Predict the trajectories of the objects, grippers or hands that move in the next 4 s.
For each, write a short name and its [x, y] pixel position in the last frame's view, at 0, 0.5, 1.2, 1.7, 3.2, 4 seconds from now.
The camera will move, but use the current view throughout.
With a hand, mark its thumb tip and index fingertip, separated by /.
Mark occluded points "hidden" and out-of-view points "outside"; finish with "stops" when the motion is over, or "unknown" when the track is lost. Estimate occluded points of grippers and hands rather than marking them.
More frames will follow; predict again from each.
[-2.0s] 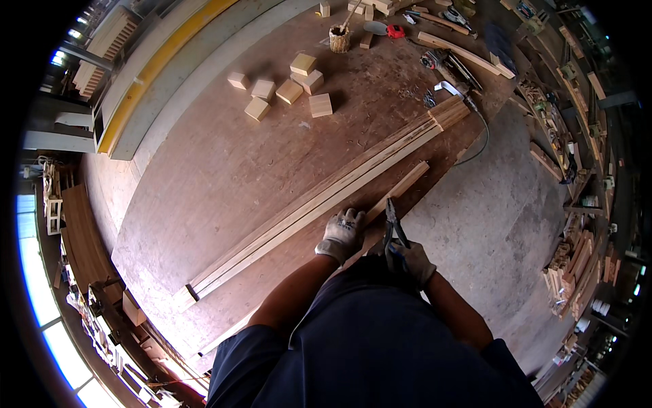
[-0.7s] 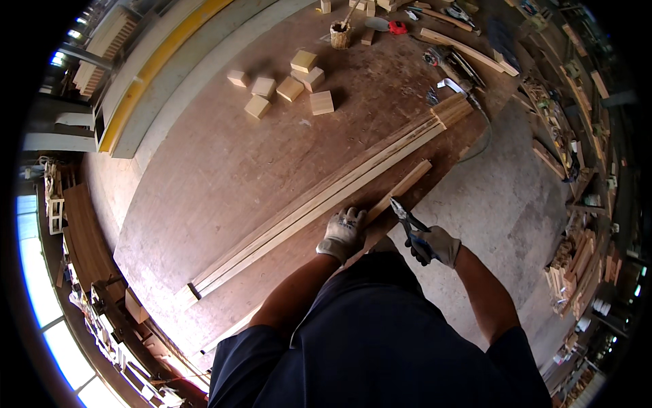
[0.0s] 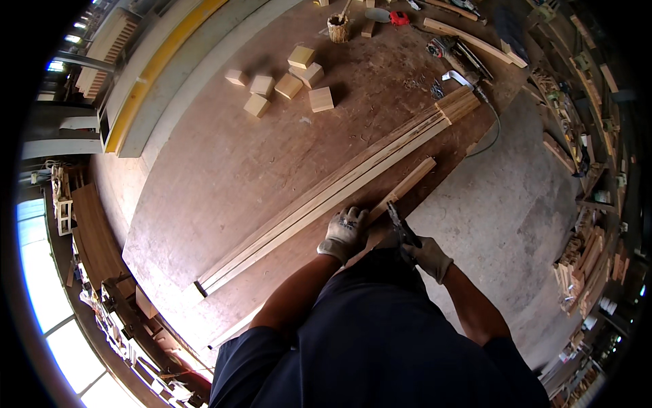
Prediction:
pliers with dark handles: [400, 226] [398, 224] [402, 225] [413, 219] [413, 207] [412, 207]
long wooden strip with end blocks: [322, 255] [323, 256] [323, 258] [322, 257] [283, 280] [285, 279]
left hand: [365, 229]/[367, 213] [368, 228]/[368, 212] [369, 231]/[372, 214] [366, 224]/[368, 211] [333, 248]/[330, 232] [332, 247]/[331, 231]
right hand: [402, 244]/[403, 254] [395, 236]/[379, 246] [399, 238]/[387, 246] [418, 233]/[423, 231] [419, 222]/[424, 219] [416, 224]/[422, 223]

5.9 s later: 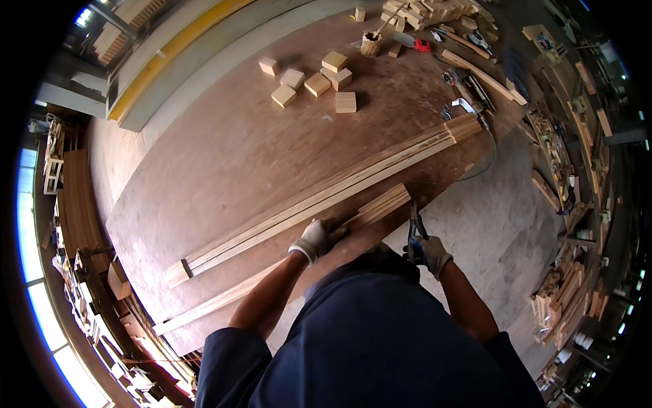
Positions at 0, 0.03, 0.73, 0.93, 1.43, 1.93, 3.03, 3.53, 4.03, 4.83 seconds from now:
pliers with dark handles: [416, 226] [415, 227] [413, 231] [412, 229] [415, 240] [429, 256] [428, 267] [425, 256] stops
long wooden strip with end blocks: [283, 267] [283, 267] [305, 252] [299, 253] [308, 260] [318, 254] [324, 192] outside [267, 194] [296, 257]
left hand: [346, 231]/[343, 222] [346, 231]/[343, 221] [359, 223]/[359, 212] [336, 240]/[332, 221] [293, 283]/[287, 263] [282, 288]/[270, 272] [297, 239]/[287, 215] [191, 13]/outside unknown
right hand: [415, 236]/[410, 244] [414, 237]/[409, 244] [407, 244]/[406, 250] [408, 245]/[407, 251] [412, 256]/[412, 264] [424, 266]/[421, 271] [420, 275]/[420, 283] [418, 268]/[420, 274] stops

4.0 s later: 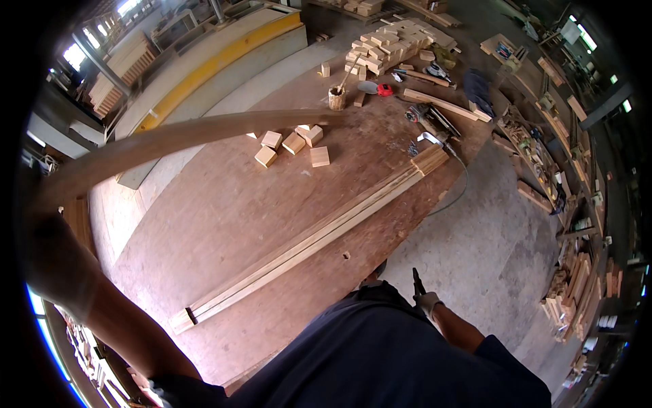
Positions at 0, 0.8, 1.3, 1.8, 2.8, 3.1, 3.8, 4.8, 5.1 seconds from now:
pliers with dark handles: [418, 286] [415, 289] [415, 290] [416, 280] [389, 262] [387, 260] [382, 258] [403, 253] [416, 251]
long wooden strip with end blocks: [254, 242] [294, 303] [309, 293] [316, 294] [306, 290] [309, 288] stops
right hand: [413, 296]/[415, 301] [410, 299]/[412, 305] [410, 301]/[410, 307] [410, 294]/[408, 300] [388, 278]/[386, 290] [384, 278]/[379, 288] [376, 266]/[361, 271] [415, 258]/[419, 254] [414, 263]/[419, 263]

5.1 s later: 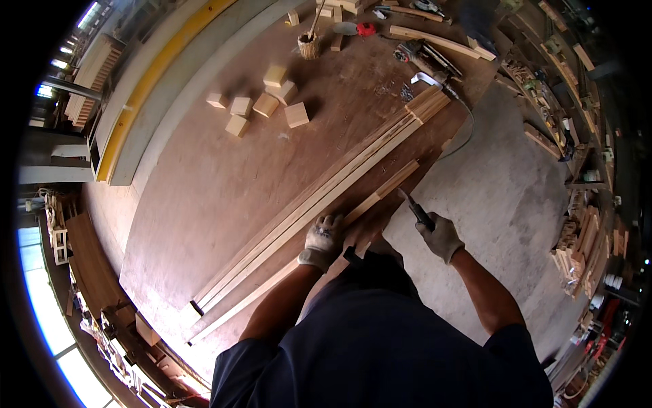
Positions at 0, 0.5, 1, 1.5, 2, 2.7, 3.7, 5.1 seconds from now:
pliers with dark handles: [419, 211] [414, 193] [399, 208] [395, 208] [395, 208] [397, 193] [306, 130] [306, 130]
long wooden strip with end blocks: [304, 258] [273, 277] [277, 271] [277, 271] [278, 271] [278, 271] [292, 265] [320, 218]
left hand: [341, 231]/[339, 215] [308, 254]/[300, 242] [323, 243]/[317, 230] [322, 243]/[316, 229] [321, 244]/[316, 229] [319, 243]/[317, 226] [308, 260]/[303, 250] [301, 245]/[295, 239]
right hand: [418, 225]/[423, 223] [411, 202]/[412, 209] [401, 223]/[408, 224] [398, 224]/[406, 222] [397, 225]/[405, 226] [398, 199]/[392, 207] [315, 184]/[316, 186] [410, 250]/[409, 253]

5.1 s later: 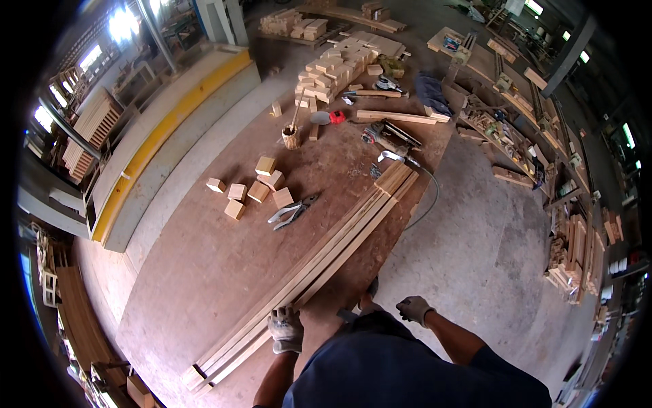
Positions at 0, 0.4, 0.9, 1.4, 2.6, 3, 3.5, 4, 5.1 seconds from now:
long wooden strip with end blocks: [313, 288] [312, 282] [308, 284] [338, 322] [474, 315] [513, 297] [545, 295] [568, 289] [583, 264]
bundle of long wooden strips: [309, 272] [305, 274] [302, 275] [329, 313] [460, 307] [499, 296] [533, 292] [558, 288] [578, 265]
left hand: [298, 313]/[292, 307] [300, 305]/[274, 282] [298, 312]/[271, 280] [320, 353]/[320, 336] [477, 321]/[471, 312] [518, 301]/[509, 296] [547, 296]/[543, 287] [571, 289]/[568, 284] [587, 282]/[586, 288]
right hand: [398, 306]/[398, 310] [397, 309]/[397, 312] [415, 333]/[415, 339] [412, 353]/[411, 360] [465, 362]/[460, 365] [486, 361]/[481, 364] [543, 339]/[540, 342] [571, 310]/[567, 313] [561, 343]/[562, 345]

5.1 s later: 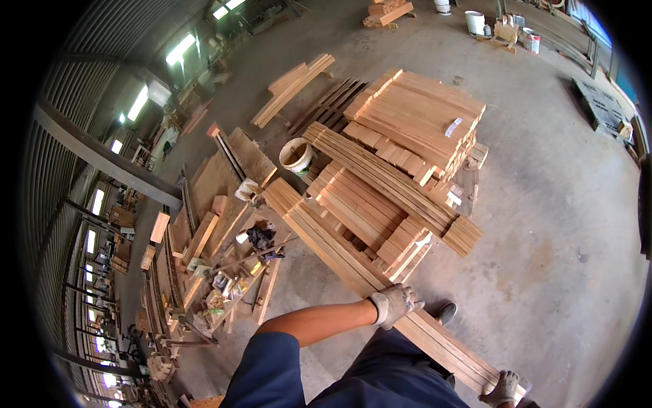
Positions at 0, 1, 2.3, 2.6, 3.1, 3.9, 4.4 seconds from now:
long wooden strip with end blocks: [363, 289] [377, 224] [369, 206] [370, 205] [380, 217] [382, 212] [383, 212]
bundle of long wooden strips: [370, 280] [385, 219] [374, 201] [374, 200] [385, 213] [386, 208] [388, 208]
left hand: [392, 321]/[420, 301] [389, 231]/[399, 224] [400, 231]/[388, 220] [400, 233]/[390, 220] [373, 230]/[365, 230] [378, 215]/[377, 218] [412, 289]/[414, 291]
right hand: [483, 393]/[501, 374] [461, 318]/[479, 300] [424, 265]/[441, 246] [419, 259]/[431, 240] [450, 283]/[467, 288] [446, 272]/[454, 277] [427, 329]/[428, 335]

